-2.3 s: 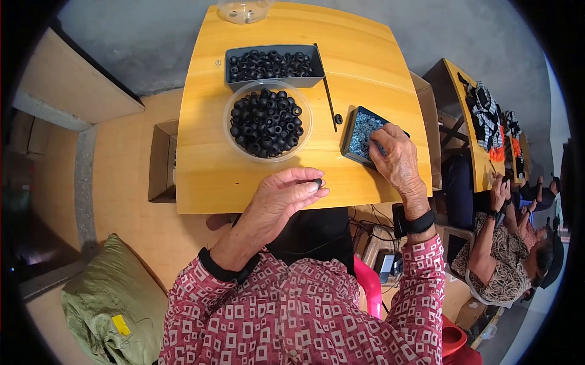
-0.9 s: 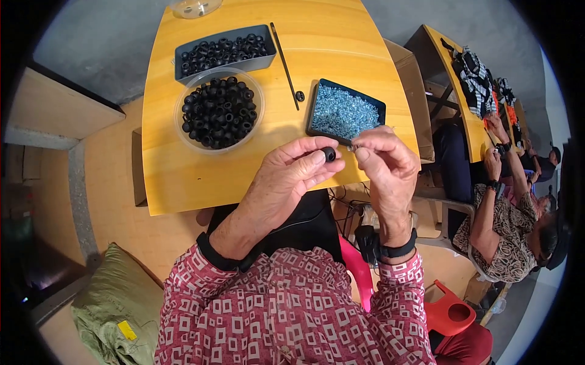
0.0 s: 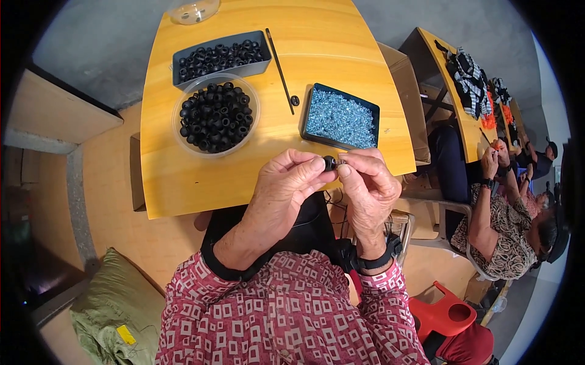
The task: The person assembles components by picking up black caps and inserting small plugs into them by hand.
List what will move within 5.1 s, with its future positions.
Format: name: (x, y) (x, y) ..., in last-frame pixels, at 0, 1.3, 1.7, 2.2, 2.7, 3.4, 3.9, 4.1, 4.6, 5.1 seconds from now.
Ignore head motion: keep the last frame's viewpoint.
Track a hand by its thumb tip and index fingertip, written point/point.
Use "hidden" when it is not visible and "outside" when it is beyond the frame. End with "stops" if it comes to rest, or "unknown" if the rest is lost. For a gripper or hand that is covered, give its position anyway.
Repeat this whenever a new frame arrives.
black round cap: (329, 163) (301, 176) (261, 177) (233, 171) (234, 167) (236, 162) (245, 162) (257, 161) (276, 167) (280, 170)
small black plug: hidden hidden hidden hidden hidden hidden (255, 134) (271, 146) (288, 163) (293, 167)
left hand: (312, 161)/(315, 159) (291, 176)/(300, 167) (251, 181)/(262, 169) (224, 176)/(234, 163) unknown
right hand: (339, 170)/(343, 160) (307, 189)/(308, 178) (261, 117)/(260, 107) (231, 89)/(230, 86) (232, 93)/(224, 88) (234, 90)/(232, 84) (260, 145)/(259, 129) (275, 156)/(276, 142) (296, 167)/(297, 159) (300, 172)/(299, 163)

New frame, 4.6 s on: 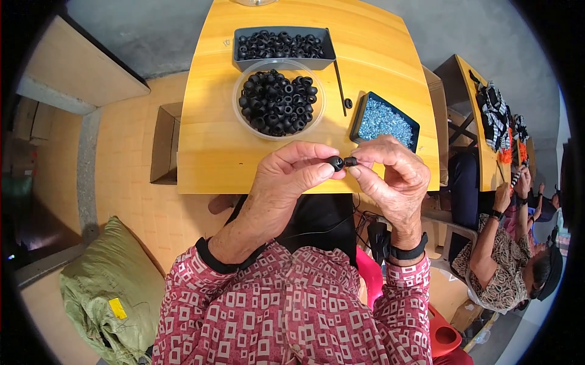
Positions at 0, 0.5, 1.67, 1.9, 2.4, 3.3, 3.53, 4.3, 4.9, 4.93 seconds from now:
black round cap: (335, 163) (337, 167) (335, 168) (334, 169) (341, 173) (350, 187) (353, 189) (350, 183) (308, 178) (302, 173)
left hand: (325, 169)/(331, 152) (330, 173)/(336, 159) (326, 169)/(331, 159) (324, 169)/(330, 161) (333, 173)/(338, 170) (345, 180)/(352, 178) (344, 186)/(348, 186) (341, 177)/(349, 180) (301, 172)/(310, 169) (294, 170)/(303, 168)
right hand: (356, 167)/(360, 159) (357, 172)/(360, 164) (338, 180)/(348, 159) (337, 177)/(346, 158) (340, 184)/(349, 169) (349, 192)/(362, 173) (353, 193)/(366, 172) (347, 186)/(359, 172) (314, 186)/(315, 158) (309, 187)/(309, 156)

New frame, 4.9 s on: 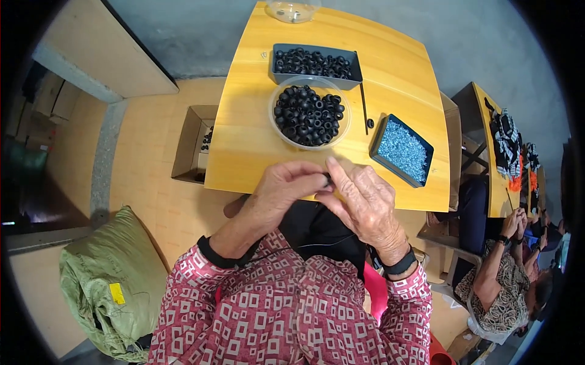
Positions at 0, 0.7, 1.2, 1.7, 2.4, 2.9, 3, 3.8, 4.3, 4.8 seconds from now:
black round cap: hidden hidden (325, 107) (318, 164) (366, 167) (374, 169) (376, 170) (375, 169) (387, 177) (388, 179)
small metal spring: hidden hidden hidden hidden hidden hidden hidden (397, 148) (400, 178) (399, 181)
left hand: (320, 176)/(328, 175) (192, 135)/(194, 130) (241, 143)/(245, 131) (310, 164)/(315, 157) (362, 170)/(367, 161) (371, 170)/(377, 164) (373, 170)/(379, 164) (373, 173)/(378, 163) (384, 183)/(389, 169) (384, 186)/(390, 170)
right hand: (331, 193)/(336, 164) (347, 135)/(346, 121) (328, 117)/(327, 105) (330, 177)/(330, 162) (418, 165)/(421, 152) (407, 167)/(408, 161) (409, 164)/(410, 159) (400, 151)/(402, 150) (402, 184)/(408, 181) (403, 189)/(408, 185)

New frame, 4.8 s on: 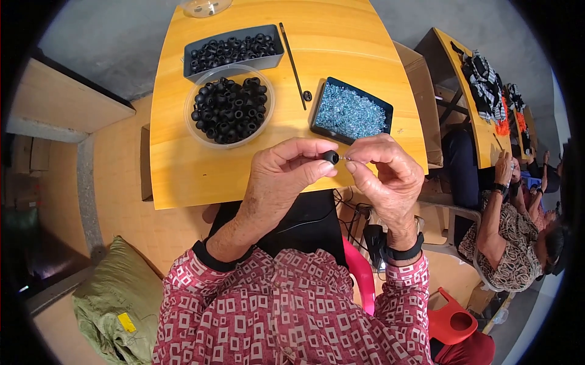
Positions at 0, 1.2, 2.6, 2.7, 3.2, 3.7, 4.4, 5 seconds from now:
black round cap: (331, 158) (305, 167) (262, 164) (263, 164) (260, 162) (244, 149) (266, 147) (275, 151)
small black plug: hidden hidden hidden hidden hidden (247, 83) (283, 144) hidden
left hand: (326, 168)/(331, 146) (298, 172)/(308, 161) (256, 169)/(265, 160) (257, 169)/(265, 160) (255, 166)/(263, 158) (236, 155)/(245, 142) (258, 152)/(267, 139) (268, 158)/(278, 142)
right hand: (351, 166)/(356, 161) (330, 178)/(323, 156) (242, 78)/(232, 66) (239, 80)/(230, 68) (247, 87)/(247, 83) (253, 89)/(251, 81) (286, 153)/(288, 138) (303, 151)/(304, 133)

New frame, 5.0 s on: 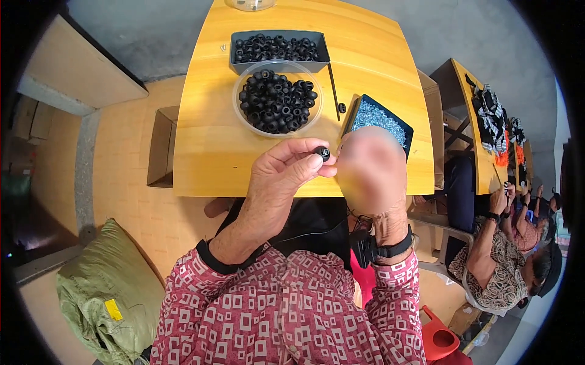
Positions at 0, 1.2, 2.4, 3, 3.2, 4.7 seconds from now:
black round cap: (322, 153) (329, 158) (342, 170) (341, 175) (341, 176) (352, 179)
small black plug: hidden (346, 156) (352, 170) (349, 174) (353, 174) hidden
left hand: (315, 159)/(324, 146) (322, 164)/(329, 149) (336, 176)/(342, 162) (336, 179)/(341, 167) (338, 181)/(343, 168) (343, 176)/(351, 173)
right hand: (347, 158)/(350, 141) (344, 166)/(353, 153) (361, 178)/(359, 167) (353, 182)/(354, 171) (352, 184)/(357, 173) (348, 188)/(362, 173)

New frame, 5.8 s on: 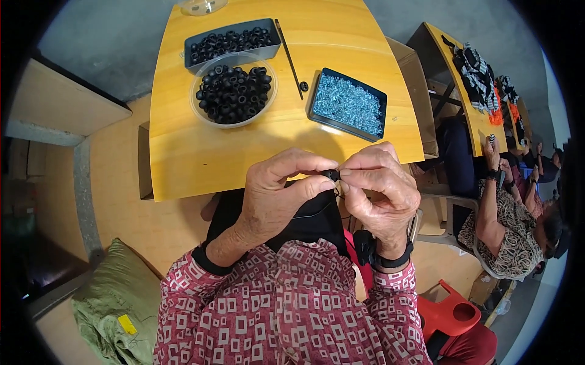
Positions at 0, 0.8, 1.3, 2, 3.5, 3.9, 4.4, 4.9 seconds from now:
black round cap: (330, 175) (323, 176) (322, 168) (325, 169) (334, 174) (330, 177) (335, 166) (362, 152)
left hand: (325, 184)/(328, 167) (316, 181)/(320, 169) (314, 174)/(319, 167) (318, 173)/(324, 160) (328, 176)/(329, 149) (326, 180)/(327, 149) (323, 166)/(325, 139) (321, 159)/(328, 152)
right hand: (347, 179)/(348, 176) (324, 187)/(332, 173) (321, 184)/(328, 161) (332, 178)/(338, 154) (338, 182)/(344, 162) (336, 184)/(341, 168) (338, 171)/(347, 154) (358, 161)/(370, 150)

